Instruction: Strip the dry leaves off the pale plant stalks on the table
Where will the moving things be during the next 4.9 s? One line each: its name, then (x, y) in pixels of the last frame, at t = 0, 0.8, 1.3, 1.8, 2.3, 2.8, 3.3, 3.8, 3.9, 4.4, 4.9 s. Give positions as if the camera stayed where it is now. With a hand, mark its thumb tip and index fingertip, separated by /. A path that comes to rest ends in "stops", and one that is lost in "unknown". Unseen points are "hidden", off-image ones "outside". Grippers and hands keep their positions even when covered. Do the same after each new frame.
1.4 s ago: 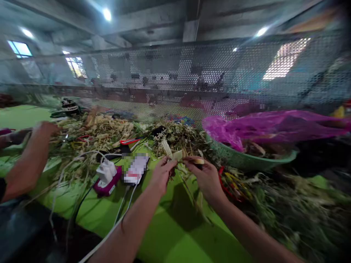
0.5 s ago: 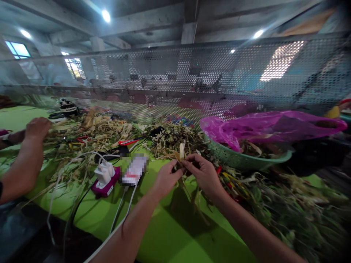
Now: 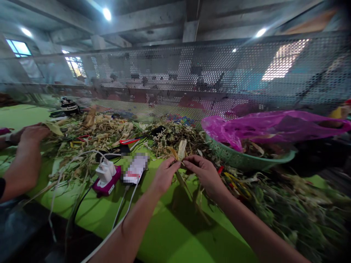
left hand: (182, 163)/(186, 164) (182, 168)/(178, 165) (181, 173)/(179, 163) (183, 175)/(182, 165) (178, 173)/(183, 166) (183, 164)/(178, 165) (184, 167)/(180, 165) (184, 167)/(180, 166) (184, 167)/(180, 166) (185, 166)/(178, 167) (184, 168)/(181, 168)
right hand: (184, 162)/(183, 163) (183, 164)/(185, 164) (186, 168)/(186, 169) (188, 170)/(187, 172) (187, 167)/(188, 170) (190, 165)/(189, 169) (189, 166)/(188, 168) (188, 165)/(186, 165) (188, 166)/(186, 166) (185, 170)/(179, 162) (188, 170)/(184, 164)

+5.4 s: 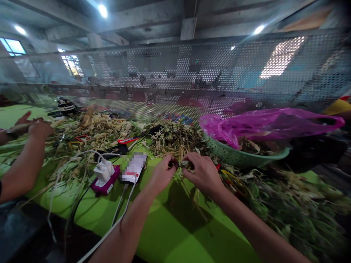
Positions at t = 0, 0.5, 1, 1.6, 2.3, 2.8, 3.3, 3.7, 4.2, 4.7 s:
left hand: (177, 166)/(177, 164) (175, 165)/(176, 166) (179, 163)/(177, 164) (179, 163)/(177, 163) (177, 163)/(177, 163) (178, 165)/(176, 166) (181, 167)/(177, 166) (178, 165)/(175, 165) (178, 168)/(180, 165) (182, 165)/(184, 165)
right hand: (186, 167)/(184, 163) (185, 167)/(182, 164) (185, 166)/(182, 159) (185, 165)/(183, 163) (185, 164)/(184, 161) (184, 165)/(182, 163) (185, 164)/(184, 164) (184, 163)/(184, 162) (186, 162)/(185, 162) (183, 162)/(177, 160)

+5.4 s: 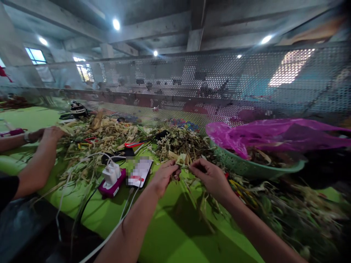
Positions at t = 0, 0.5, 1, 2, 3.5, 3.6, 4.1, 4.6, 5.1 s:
pale plant stalk with dry leaves: (183, 165) (191, 169) (190, 172) (182, 165) (180, 168) (180, 169) (184, 169) (186, 171) (190, 172)
left hand: (180, 166)/(179, 168) (189, 172)/(193, 172) (192, 177)/(198, 179) (183, 168)/(183, 166) (179, 162)/(178, 168) (180, 162)/(179, 167) (183, 165)/(185, 167) (182, 164)/(185, 165) (191, 171)/(194, 170)
right hand: (190, 167)/(191, 170) (198, 161)/(199, 166) (194, 164)/(193, 167) (182, 175)/(182, 175) (186, 183)/(188, 186) (185, 178)/(188, 181) (190, 169)/(188, 167) (192, 167)/(191, 169) (192, 167)/(192, 168)

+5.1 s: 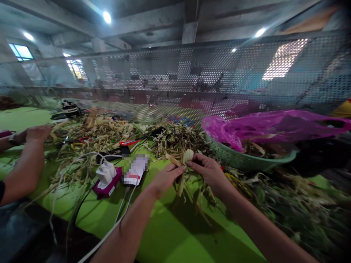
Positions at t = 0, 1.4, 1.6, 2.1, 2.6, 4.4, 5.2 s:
left hand: (186, 166)/(189, 165) (179, 161)/(179, 162) (178, 161)/(177, 163) (177, 161)/(179, 161) (184, 165)/(182, 168) (178, 161)/(178, 164) (180, 162)/(179, 166)
right hand: (187, 162)/(187, 163) (180, 168)/(181, 172) (182, 167)/(184, 170) (184, 164)/(181, 165) (187, 159)/(184, 158) (180, 169)/(183, 169) (190, 158)/(190, 155)

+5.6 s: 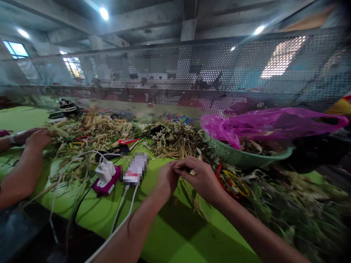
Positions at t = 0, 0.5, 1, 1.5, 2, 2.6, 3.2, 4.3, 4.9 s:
pale plant stalk with dry leaves: (180, 168) (181, 163) (174, 163) (179, 163) (180, 162) (177, 160) (182, 162) stops
left hand: (186, 167)/(182, 169) (183, 165)/(182, 161) unknown
right hand: (179, 169)/(174, 167) (186, 165)/(183, 164) (186, 169)/(175, 164) (183, 164)/(180, 163) (183, 162)/(186, 156) (184, 161)/(182, 158) (183, 163)/(184, 162) (188, 158)/(189, 159) (184, 162)/(182, 160)

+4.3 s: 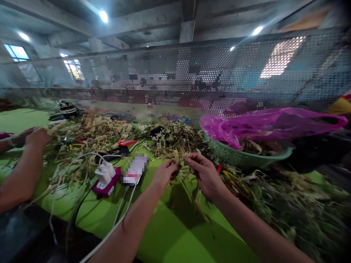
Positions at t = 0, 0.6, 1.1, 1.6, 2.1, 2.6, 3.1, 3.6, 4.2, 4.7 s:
right hand: (187, 159)/(188, 160) (184, 163)/(182, 161) (185, 163)/(184, 163) (186, 167)/(185, 167) (185, 166)/(183, 165) (185, 165)/(184, 164) (181, 166)/(179, 163) (184, 164)/(182, 163) stops

